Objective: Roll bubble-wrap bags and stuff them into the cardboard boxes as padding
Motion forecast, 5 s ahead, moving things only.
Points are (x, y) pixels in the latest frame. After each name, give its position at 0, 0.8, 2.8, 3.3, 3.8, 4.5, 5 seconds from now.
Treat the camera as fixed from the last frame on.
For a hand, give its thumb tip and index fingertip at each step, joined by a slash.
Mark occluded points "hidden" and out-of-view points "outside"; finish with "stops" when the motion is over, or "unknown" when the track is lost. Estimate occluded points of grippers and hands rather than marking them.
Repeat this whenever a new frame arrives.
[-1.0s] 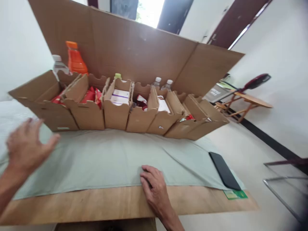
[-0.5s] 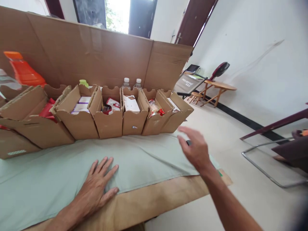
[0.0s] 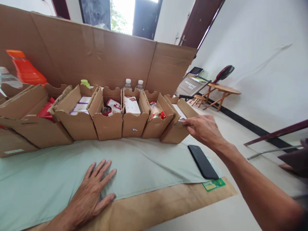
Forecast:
cardboard box holding a white carton: (179, 120) (143, 133) stops
bubble-wrap bag: hidden hidden outside outside hidden outside (31, 199)
left hand: (112, 191)/(117, 170) (99, 190)/(93, 159) (75, 166)/(71, 144) outside outside (21, 203)/(33, 189) (28, 230)/(33, 189)
right hand: (188, 125)/(184, 128) (163, 114)/(161, 114) unknown

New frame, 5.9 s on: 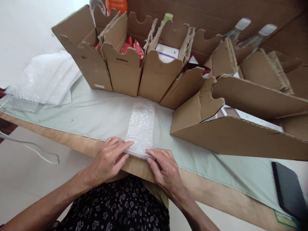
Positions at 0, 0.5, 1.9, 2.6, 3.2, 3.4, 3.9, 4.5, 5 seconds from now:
cardboard box holding a white carton: (238, 123) (238, 123) (238, 123) (238, 123) (238, 123) (238, 123) (238, 123) (202, 153) (212, 162)
bubble-wrap bag: (141, 130) (140, 126) (145, 136) outside (219, 115) (217, 117) (208, 117) stops
left hand: (127, 152)/(134, 143) (130, 143)/(132, 133) (131, 142)/(128, 127) (169, 160)/(170, 139) (168, 158)/(174, 154) (169, 158)/(174, 155) (183, 146)/(179, 119) (150, 171)/(141, 144) (158, 189)/(152, 155)
right hand: (150, 156)/(145, 151) (148, 149)/(143, 145) (152, 142)/(149, 134) outside (214, 99)/(228, 110) (217, 106)/(225, 116) outside (228, 182)/(226, 175) (246, 194)/(236, 181)

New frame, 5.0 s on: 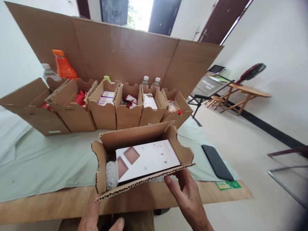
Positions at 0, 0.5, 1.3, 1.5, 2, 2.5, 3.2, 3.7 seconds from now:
cardboard box holding a white carton: (142, 160) (209, 140) (205, 121) (199, 115) (197, 111) stops
cardboard box holding a red and yellow snack bag: (175, 107) (175, 107) (175, 107) (175, 107) (175, 107) (173, 119) (167, 158) (122, 140)
left hand: (118, 210)/(108, 176) (215, 211)/(197, 163) (136, 176)/(140, 165) (136, 175)/(141, 165) (135, 174)/(139, 166) (132, 171)/(138, 167) (131, 210)/(135, 187) (107, 156)/(98, 149)
right hand: (167, 174)/(167, 168) (245, 134)/(215, 124) (200, 137)/(201, 132) (194, 130)/(194, 126) (182, 121)/(181, 111) (180, 125)/(177, 126) (206, 148)/(202, 143) (164, 152)/(158, 147)

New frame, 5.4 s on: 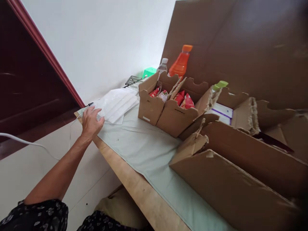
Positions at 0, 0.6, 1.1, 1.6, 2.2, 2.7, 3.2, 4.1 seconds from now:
bubble-wrap bag: (99, 110) (101, 110) (138, 154) (140, 161) (138, 161) (139, 159) (140, 159) (136, 171)
left hand: (104, 117)/(104, 111) (98, 110)/(100, 111) (162, 221)/(166, 229) (133, 192)/(138, 171) (131, 206)/(139, 187) (129, 178)/(133, 169) (128, 166)/(131, 162) (129, 177)/(127, 155)

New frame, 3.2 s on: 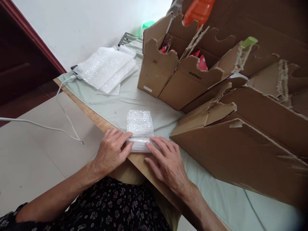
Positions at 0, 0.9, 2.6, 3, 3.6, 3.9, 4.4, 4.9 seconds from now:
cardboard box holding a red and yellow snack bag: (245, 144) (245, 144) (288, 159) (284, 150) (288, 215) (255, 174) outside outside
bubble-wrap bag: (140, 132) (137, 143) hidden (268, 197) stops
left hand: (131, 139)/(133, 135) (133, 149)/(128, 128) (222, 141)/(270, 144) (187, 135)/(198, 104) (201, 194)/(202, 168) (189, 188)/(192, 159) outside outside

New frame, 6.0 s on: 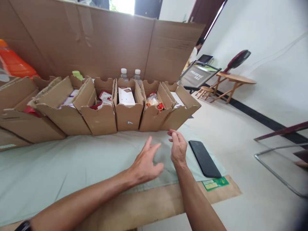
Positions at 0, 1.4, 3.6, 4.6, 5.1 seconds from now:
cardboard box holding a white carton: (128, 106) (151, 165) (112, 141) (117, 127) (117, 127)
left hand: (159, 165)/(159, 144) (109, 183)/(111, 155) (77, 166)/(80, 148) (0, 175)/(7, 160) outside
right hand: (173, 132)/(168, 131) (172, 207)/(180, 187) (132, 159)/(133, 149) unknown

